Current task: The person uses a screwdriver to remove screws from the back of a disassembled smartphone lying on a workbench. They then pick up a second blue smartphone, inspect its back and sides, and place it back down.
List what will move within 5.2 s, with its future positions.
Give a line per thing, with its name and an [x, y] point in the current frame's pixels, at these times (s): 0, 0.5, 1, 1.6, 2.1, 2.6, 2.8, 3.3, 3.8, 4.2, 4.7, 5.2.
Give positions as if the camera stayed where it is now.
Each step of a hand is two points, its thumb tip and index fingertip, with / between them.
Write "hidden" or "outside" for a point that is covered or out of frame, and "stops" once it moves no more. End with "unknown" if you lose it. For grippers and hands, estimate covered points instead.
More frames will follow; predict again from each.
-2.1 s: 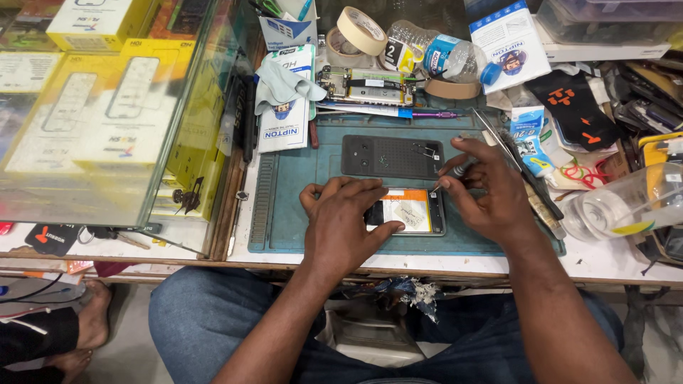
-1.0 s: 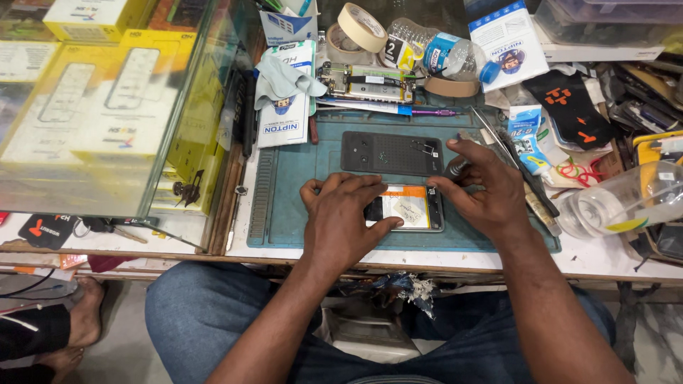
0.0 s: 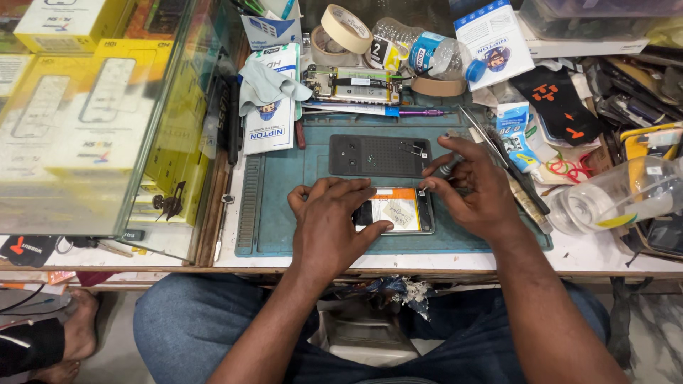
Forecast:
grey precision screwdriver: [445, 170] [449, 172] [442, 169] [445, 170] [444, 173] [442, 172] [440, 171] [441, 176] [444, 172] [443, 172] [439, 172] [411, 145]
right hand: [430, 183]/[442, 141] [430, 185]/[444, 147] [436, 178]/[435, 138] [429, 178]/[443, 142] [426, 180]/[439, 140] [423, 183]/[438, 143] [429, 183]/[438, 140] [426, 186]/[439, 144] [434, 192]/[440, 141] [421, 185]/[439, 141] [425, 188]/[434, 141] [402, 158]/[405, 109]

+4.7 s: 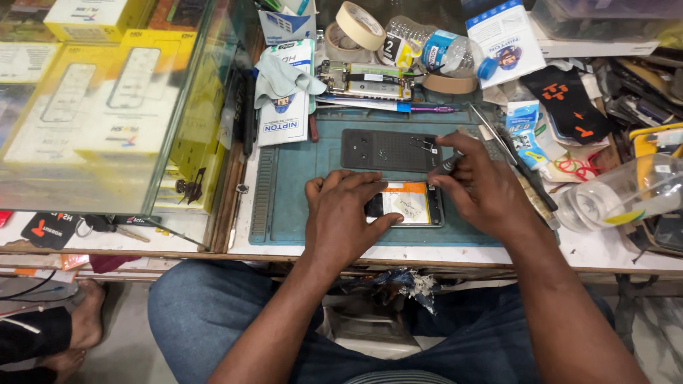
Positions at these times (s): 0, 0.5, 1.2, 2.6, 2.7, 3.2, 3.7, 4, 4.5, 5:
grey precision screwdriver: [449, 165] [422, 139] [402, 134] [409, 141] [409, 141] [409, 143] [407, 150] [412, 146] [467, 161] [466, 193]
left hand: [398, 222]/[383, 186] [398, 222]/[383, 187] [398, 222]/[382, 187] [380, 188]/[375, 183] [380, 188]/[375, 186] [377, 190]/[374, 186] stops
right hand: [435, 181]/[445, 135] [412, 152]/[417, 103] [394, 150]/[399, 109] [403, 146]/[412, 104] [403, 146]/[413, 103] [401, 152]/[409, 109] [400, 162]/[406, 112] [404, 158]/[413, 110] [457, 171]/[485, 123] [450, 206]/[476, 162]

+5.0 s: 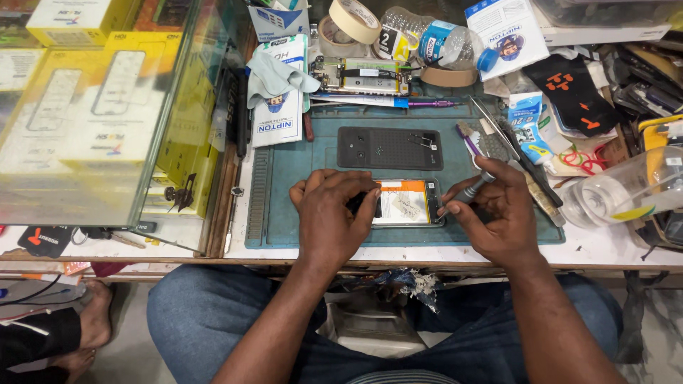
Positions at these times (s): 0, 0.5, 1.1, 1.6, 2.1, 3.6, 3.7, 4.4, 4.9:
grey precision screwdriver: [467, 193] [463, 195] [461, 204] [463, 205] [459, 206] [458, 208] [453, 214] [470, 183] [427, 180]
right hand: [451, 206]/[478, 161] [447, 210]/[467, 164] [451, 220]/[455, 189] [439, 224]/[455, 172] [446, 218]/[455, 183] [450, 232]/[454, 179] [449, 229]/[448, 180] [455, 190]/[502, 143] [412, 192]/[451, 142]

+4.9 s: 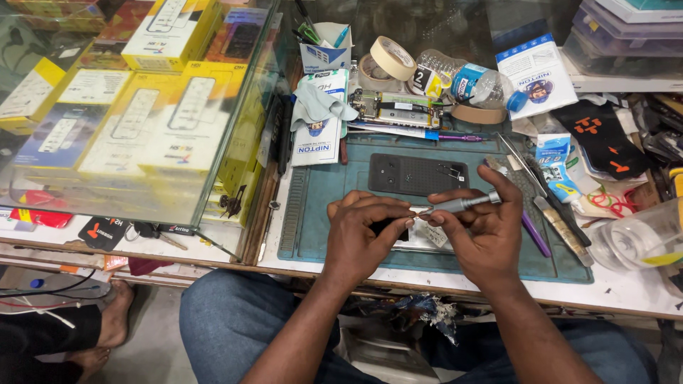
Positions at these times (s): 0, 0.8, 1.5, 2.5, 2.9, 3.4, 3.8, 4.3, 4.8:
grey precision screwdriver: [455, 205] [435, 195] [431, 188] [428, 192] [418, 182] [406, 183] [406, 180] [403, 182] [398, 187]
left hand: [410, 223]/[410, 215] [400, 211]/[399, 205] [392, 210]/[397, 204] [395, 210]/[399, 209] [383, 205]/[389, 190] [358, 216]/[354, 201] [361, 214]/[353, 200] [360, 216]/[352, 202] [360, 222]/[352, 203]
right hand: [440, 216]/[480, 171] [426, 208]/[455, 163] [423, 200]/[452, 149] [413, 208]/[431, 160] [408, 200]/[420, 146] [401, 196]/[405, 147] [396, 198]/[397, 146] [394, 198]/[394, 149] [389, 203]/[383, 158]

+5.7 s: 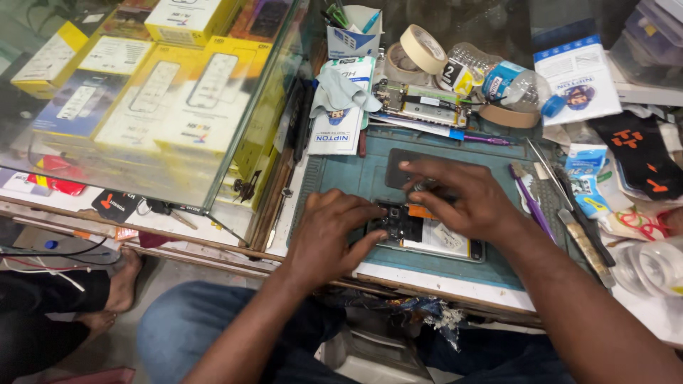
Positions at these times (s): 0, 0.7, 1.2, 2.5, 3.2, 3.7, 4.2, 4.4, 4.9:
grey precision screwdriver: [423, 187] [443, 176] [438, 180] [487, 138] [477, 139] [483, 135] [484, 136] [468, 142] [435, 167]
left hand: [384, 236]/[380, 212] [382, 211]/[383, 190] [378, 216]/[382, 195] [382, 251]/[389, 197] [383, 249]/[388, 197] [383, 251]/[388, 196] [381, 251]/[387, 196] [390, 227]/[384, 189] [397, 206]/[394, 192]
right hand: [416, 198]/[403, 163] [420, 193]/[420, 145] [427, 194]/[420, 150] [473, 147]/[509, 95] [463, 145]/[497, 101] [465, 143]/[498, 100] [467, 142]/[503, 99] [454, 149]/[488, 104] [423, 184]/[443, 136]

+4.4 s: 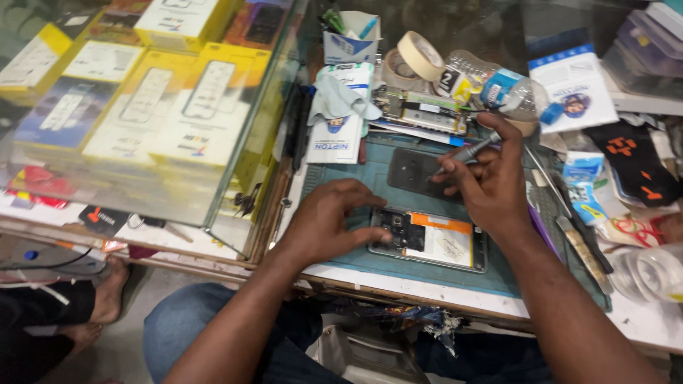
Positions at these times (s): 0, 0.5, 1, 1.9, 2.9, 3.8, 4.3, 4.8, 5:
grey precision screwdriver: [463, 157] [432, 183] [427, 189] [440, 198] [414, 242] [418, 234] [416, 229] [391, 214] [386, 225]
left hand: [390, 245]/[381, 206] [395, 223]/[391, 209] [391, 218]/[390, 213] [385, 226]/[385, 195] [378, 237]/[379, 203] stops
right hand: [449, 163]/[481, 119] [420, 199]/[439, 152] [414, 205]/[431, 158] [428, 214]/[448, 166] [422, 253]/[407, 215] [419, 252]/[402, 220] [417, 250]/[401, 208] [411, 261]/[394, 228] [400, 254]/[389, 240]

